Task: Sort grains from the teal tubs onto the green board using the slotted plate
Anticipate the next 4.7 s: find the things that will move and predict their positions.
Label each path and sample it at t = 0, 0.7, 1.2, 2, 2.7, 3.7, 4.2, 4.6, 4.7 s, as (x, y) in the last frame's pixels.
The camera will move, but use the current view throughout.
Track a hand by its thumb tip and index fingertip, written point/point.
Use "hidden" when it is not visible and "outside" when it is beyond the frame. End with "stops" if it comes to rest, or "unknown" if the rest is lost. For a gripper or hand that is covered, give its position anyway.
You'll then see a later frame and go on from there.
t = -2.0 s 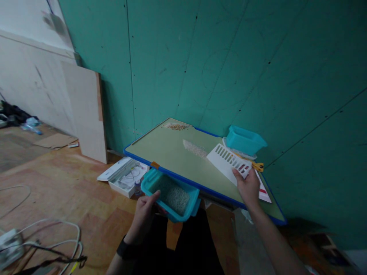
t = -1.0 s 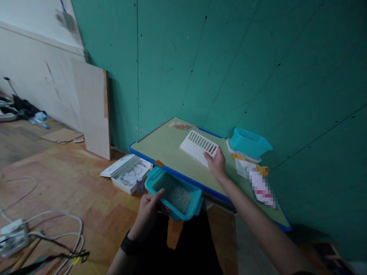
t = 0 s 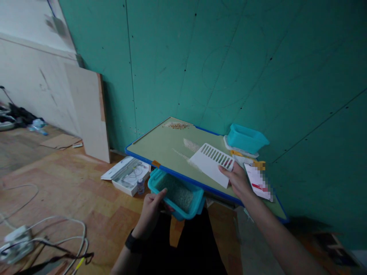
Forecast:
teal plastic tub: (176, 194) (174, 194) (168, 191) (168, 192) (161, 189) (160, 189) (161, 189) stops
white slotted plate: (213, 160) (197, 163) (194, 164) (189, 164) (196, 148) (180, 155) (183, 161) (216, 155) (215, 154)
left hand: (167, 189)/(168, 207) (164, 188)/(166, 207) (159, 187)/(161, 204) (158, 187)/(160, 205) (154, 186)/(157, 204) (150, 186)/(153, 204) (152, 187)/(155, 205) stops

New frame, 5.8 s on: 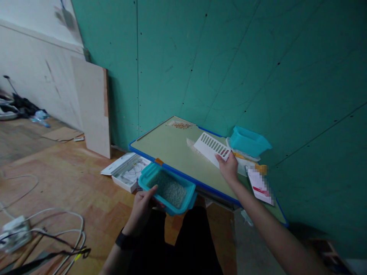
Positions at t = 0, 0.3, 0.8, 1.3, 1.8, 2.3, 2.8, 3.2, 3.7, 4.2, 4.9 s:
teal plastic tub: (167, 189) (167, 189) (171, 190) (180, 193) (181, 192) (178, 191) (176, 191) (177, 192) (174, 190) stops
white slotted plate: (212, 149) (201, 144) (192, 149) (209, 158) (226, 168) (208, 169) (203, 167) (213, 161) (212, 161) (195, 162) (199, 166)
left hand: (158, 186)/(160, 203) (158, 186)/(159, 203) (162, 187)/(163, 204) (172, 189)/(172, 208) (173, 188)/(174, 207) (169, 187)/(171, 205) (166, 187)/(168, 205) (167, 187)/(168, 205) (165, 185)/(166, 203) (162, 184)/(163, 202) (162, 184)/(163, 203)
right hand: (217, 154)/(222, 155) (206, 148)/(211, 148) (200, 152)/(204, 152) unknown

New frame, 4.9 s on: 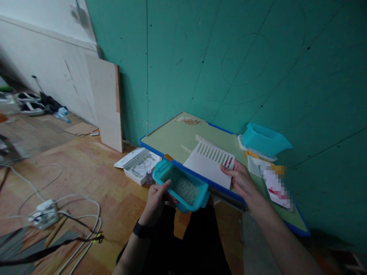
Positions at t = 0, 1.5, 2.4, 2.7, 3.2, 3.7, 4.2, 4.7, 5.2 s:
white slotted plate: (210, 163) (195, 152) (195, 155) (198, 158) (214, 143) (205, 135) (196, 143) (192, 152) (195, 155)
right hand: (221, 166)/(222, 159) (202, 154)/(207, 150) (202, 158)/(207, 152) (205, 161)/(209, 156) (218, 146)/(223, 144) (209, 138)/(213, 136) (202, 145)/(207, 142) (199, 154)/(202, 149) (201, 158)/(204, 153)

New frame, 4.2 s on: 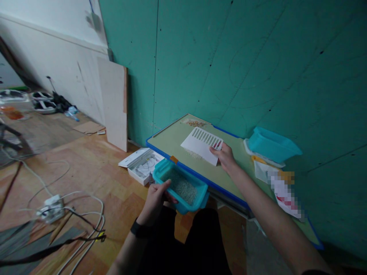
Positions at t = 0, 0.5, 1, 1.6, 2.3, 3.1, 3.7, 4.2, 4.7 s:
teal plastic tub: (181, 186) (186, 188) (187, 188) (184, 187) (183, 186) (182, 186) (187, 188) stops
white slotted plate: (202, 145) (198, 155) (201, 157) (196, 155) (196, 157) (211, 157) (261, 174) (237, 155) (218, 143)
left hand: (171, 180)/(172, 198) (176, 181)/(176, 200) (178, 181)/(179, 199) (174, 180)/(174, 198) (173, 180)/(174, 198) (173, 180)/(173, 198) (178, 182)/(179, 199) stops
right hand: (208, 148)/(213, 144) (205, 157)/(208, 152) (207, 161)/(210, 156) (204, 157)/(207, 152) (204, 160)/(208, 154) (221, 162)/(223, 157) (267, 182)/(269, 183) (242, 160)/(245, 162) (223, 146)/(226, 147)

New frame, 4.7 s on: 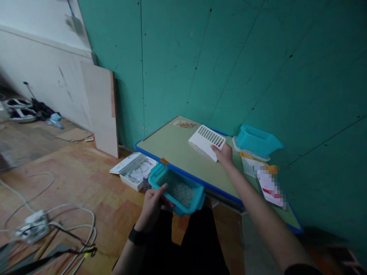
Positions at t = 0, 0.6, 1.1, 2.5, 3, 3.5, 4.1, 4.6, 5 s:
teal plastic tub: (177, 189) (182, 193) (188, 195) (187, 195) (186, 194) (183, 192) (181, 191) stops
white slotted plate: (207, 142) (200, 144) (224, 152) (230, 171) (218, 167) (205, 164) (222, 164) (221, 163) (205, 158)
left hand: (168, 184)/(169, 202) (172, 186)/(173, 203) (179, 189)/(179, 206) (177, 186)/(175, 202) (176, 183)/(172, 198) (173, 181)/(170, 196) (169, 181)/(167, 197) (170, 181)/(169, 197) (166, 181)/(167, 196)
right hand: (211, 145)/(215, 146) (205, 148)/(207, 147) (231, 155)/(231, 154) (239, 173)/(237, 171) (226, 169)/(225, 167) (212, 166)/(212, 164) (232, 168)/(232, 164) (225, 165)/(226, 163) (212, 160)/(213, 158)

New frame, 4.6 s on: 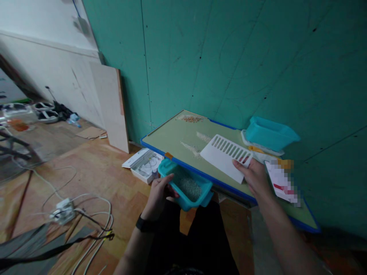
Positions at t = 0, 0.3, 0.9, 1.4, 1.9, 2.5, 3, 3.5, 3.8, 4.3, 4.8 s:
teal plastic tub: (185, 184) (183, 183) (180, 182) (179, 182) (175, 180) (177, 180) (178, 180) stops
white slotted plate: (227, 157) (210, 152) (203, 157) (221, 152) (224, 157) (199, 149) (192, 151) (231, 154) (221, 152) (206, 148) (196, 153)
left hand: (174, 175)/(174, 189) (171, 175)/(171, 189) (169, 174)/(169, 190) (166, 174)/(167, 189) (165, 174)/(165, 188) (166, 170)/(165, 184) (166, 171)/(165, 186) (165, 172)/(164, 189) (169, 173)/(168, 188) stops
right hand: (231, 159)/(232, 157) (217, 154)/(219, 152) (211, 159)/(214, 157) (228, 156)/(230, 153) (230, 160)/(231, 157) (204, 150)/(206, 150) (198, 154)/(201, 152) (238, 158)/(240, 152) unknown

